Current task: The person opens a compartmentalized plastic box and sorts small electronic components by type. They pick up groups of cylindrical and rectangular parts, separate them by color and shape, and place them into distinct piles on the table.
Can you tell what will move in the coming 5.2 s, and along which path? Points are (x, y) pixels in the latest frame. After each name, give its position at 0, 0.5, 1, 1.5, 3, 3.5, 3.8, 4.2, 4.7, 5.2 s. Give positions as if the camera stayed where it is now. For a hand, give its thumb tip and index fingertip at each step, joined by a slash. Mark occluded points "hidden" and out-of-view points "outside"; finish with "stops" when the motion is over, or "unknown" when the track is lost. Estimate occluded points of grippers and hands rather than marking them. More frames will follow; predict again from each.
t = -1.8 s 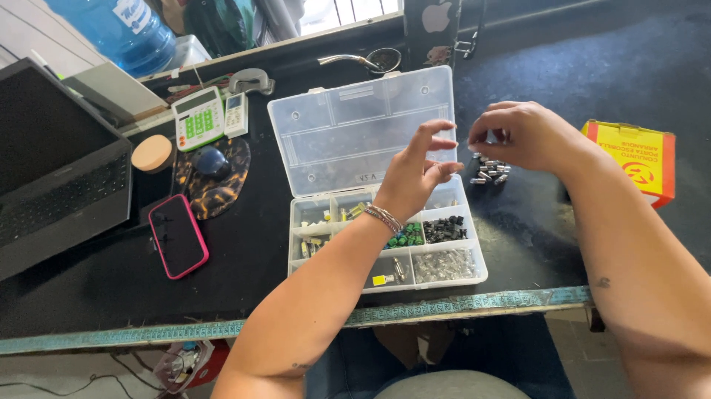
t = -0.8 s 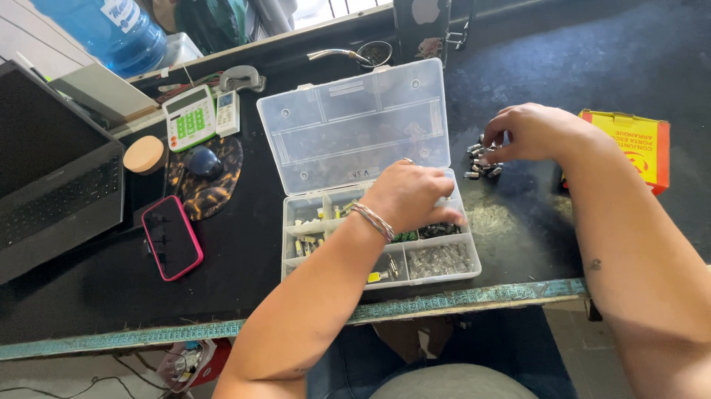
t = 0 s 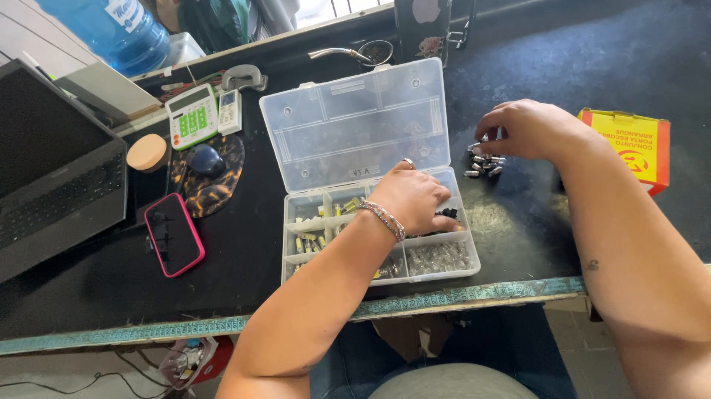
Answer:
small silver bulbs: hidden hidden (425, 185) (419, 148) (445, 151) (466, 151) (497, 151) hidden hidden hidden
left hand: (460, 227)/(430, 212) (436, 212)/(419, 205) (427, 183)/(429, 189) (420, 127)/(416, 122) (439, 149)/(437, 117) (441, 147)/(435, 129) (451, 181)/(446, 179) (375, 163)/(375, 157) (376, 200)/(394, 204) (394, 197)/(402, 200)
right hand: (477, 148)/(481, 144) (476, 147)/(482, 142) (463, 141)/(463, 132) (425, 151)/(428, 140) (461, 165)/(451, 144) (471, 158)/(467, 152) (503, 155)/(497, 148) (463, 148)/(455, 142) (433, 167)/(425, 165) (431, 163)/(426, 163)

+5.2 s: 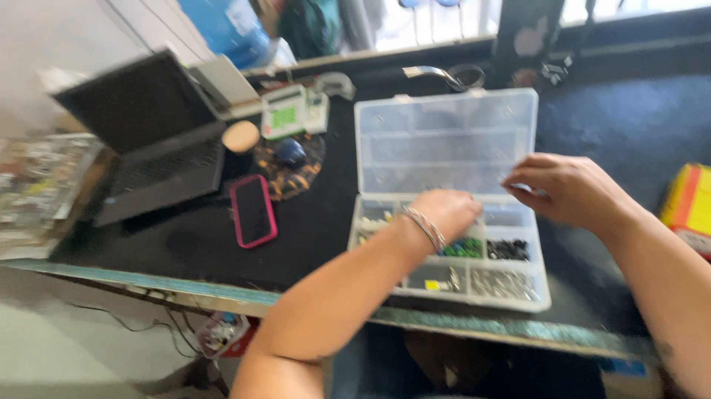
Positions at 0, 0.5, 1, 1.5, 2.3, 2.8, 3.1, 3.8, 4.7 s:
bunch of white LED bulbs: hidden hidden hidden hidden hidden hidden hidden (447, 189) (479, 210)
left hand: (463, 216)/(469, 220) (446, 210)/(452, 218) (420, 207)/(438, 220) (439, 231)/(447, 216) (439, 224)/(444, 218) (438, 236)/(433, 221) (433, 224)/(436, 217) (455, 203)/(462, 197) (484, 218)/(496, 204)
right hand: (511, 188)/(506, 187) (516, 187)/(508, 183) (518, 191)/(512, 187) (522, 193)/(514, 187) (520, 199)/(513, 194) (519, 202)/(511, 196) (518, 201)/(512, 196) (497, 204)/(485, 189) (527, 175)/(462, 193)

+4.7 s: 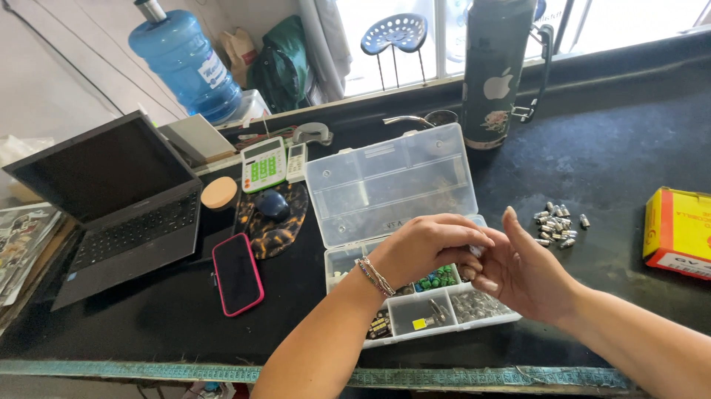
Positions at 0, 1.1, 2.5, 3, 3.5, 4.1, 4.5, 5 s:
bunch of white LED bulbs: (475, 252) (574, 159) hidden hidden hidden (637, 177) stops
white LED bulb: hidden hidden hidden hidden hidden (459, 235) (464, 240) (656, 174)
left hand: (482, 261)/(493, 246) (443, 250)/(444, 223) (450, 254)/(424, 251) (450, 252)/(430, 268) (438, 262)/(426, 259) (469, 246)/(466, 231) (470, 254)/(476, 198) (434, 240)/(436, 242)
right hand: (515, 211)/(454, 233) (571, 157)/(577, 155) (580, 158)/(585, 155) (564, 166)/(570, 166) (558, 169)/(563, 169) (467, 245)/(458, 232) (474, 243)/(469, 235) (642, 179)/(659, 175)

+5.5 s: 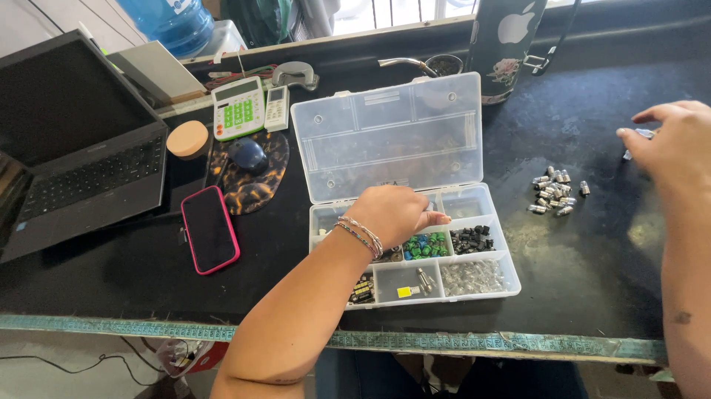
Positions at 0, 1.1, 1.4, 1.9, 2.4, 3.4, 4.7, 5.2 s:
white wedge LED bulb: hidden hidden (391, 167) (382, 146) (387, 149) (391, 157) (397, 160) (399, 163)
left hand: (449, 216)/(406, 227) (419, 214)/(418, 204) (411, 177)/(415, 169) (404, 145)/(405, 136) (407, 150)/(404, 144) (410, 158)/(408, 153) (409, 167)/(412, 160) (410, 170)/(415, 164)
right hand: (620, 131)/(634, 118) (437, 214)/(434, 212) (428, 210)/(426, 208) (423, 203)/(427, 212) (413, 208)/(424, 215) (418, 212)/(410, 212) (655, 203)/(666, 172) (630, 155)/(665, 113)

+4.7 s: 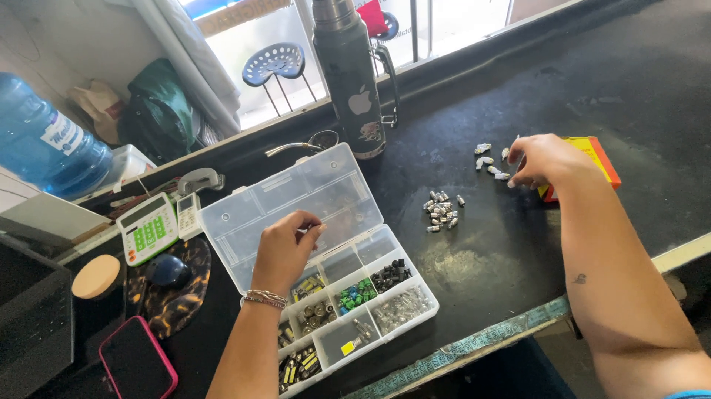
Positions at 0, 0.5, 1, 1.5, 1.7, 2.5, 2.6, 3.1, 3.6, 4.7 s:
white wedge LED bulb: (304, 229) (306, 232) (307, 233) (341, 248) (341, 244) (495, 144) (497, 147) (497, 172) stops
left hand: (319, 231)/(319, 225) (321, 233)/(323, 227) (324, 234)/(325, 228) (357, 256)/(354, 221) (357, 260)/(355, 224) (307, 272)/(310, 276) (307, 277)/(318, 276) (301, 287)/(317, 284) (312, 283)/(320, 287) (334, 247)/(333, 230)
right hand: (513, 194)/(511, 169) (486, 164)/(493, 128) (483, 165)/(485, 144) (423, 182)/(412, 165) (357, 266)/(348, 246) (496, 149)/(498, 134) (495, 151)/(501, 139) (487, 135)/(488, 126) (480, 139)/(483, 133) (387, 236)/(364, 215)

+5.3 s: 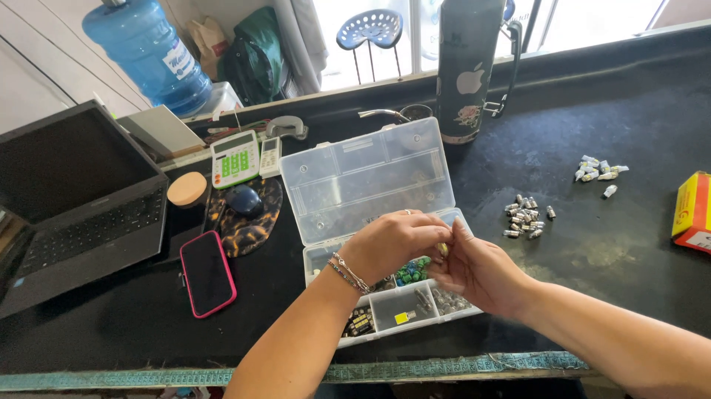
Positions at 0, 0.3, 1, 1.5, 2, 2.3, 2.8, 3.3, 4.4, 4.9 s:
bunch of yellow LED bulbs: (442, 248) (446, 259) (500, 181) (481, 171) (487, 174) stops
small yellow LED bulbs: hidden hidden hidden hidden hidden hidden hidden (381, 261) (439, 228) (419, 225)
left hand: (447, 252)/(448, 242) (447, 263)/(444, 240) (418, 223)/(414, 208) (367, 251)/(380, 243) (367, 255)/(374, 263) (374, 251)/(377, 261) (385, 252)/(373, 258) (383, 266)/(382, 263) (439, 240)/(439, 227) (436, 234)/(421, 217)
right hand: (461, 216)/(423, 242) (452, 224)/(442, 262) (497, 177)/(487, 201) (482, 173)/(488, 169) (492, 167)/(484, 159) (507, 151)/(501, 144) (506, 152)/(501, 146) (501, 156)/(499, 149) (447, 208)/(414, 236) (428, 216)/(434, 239)

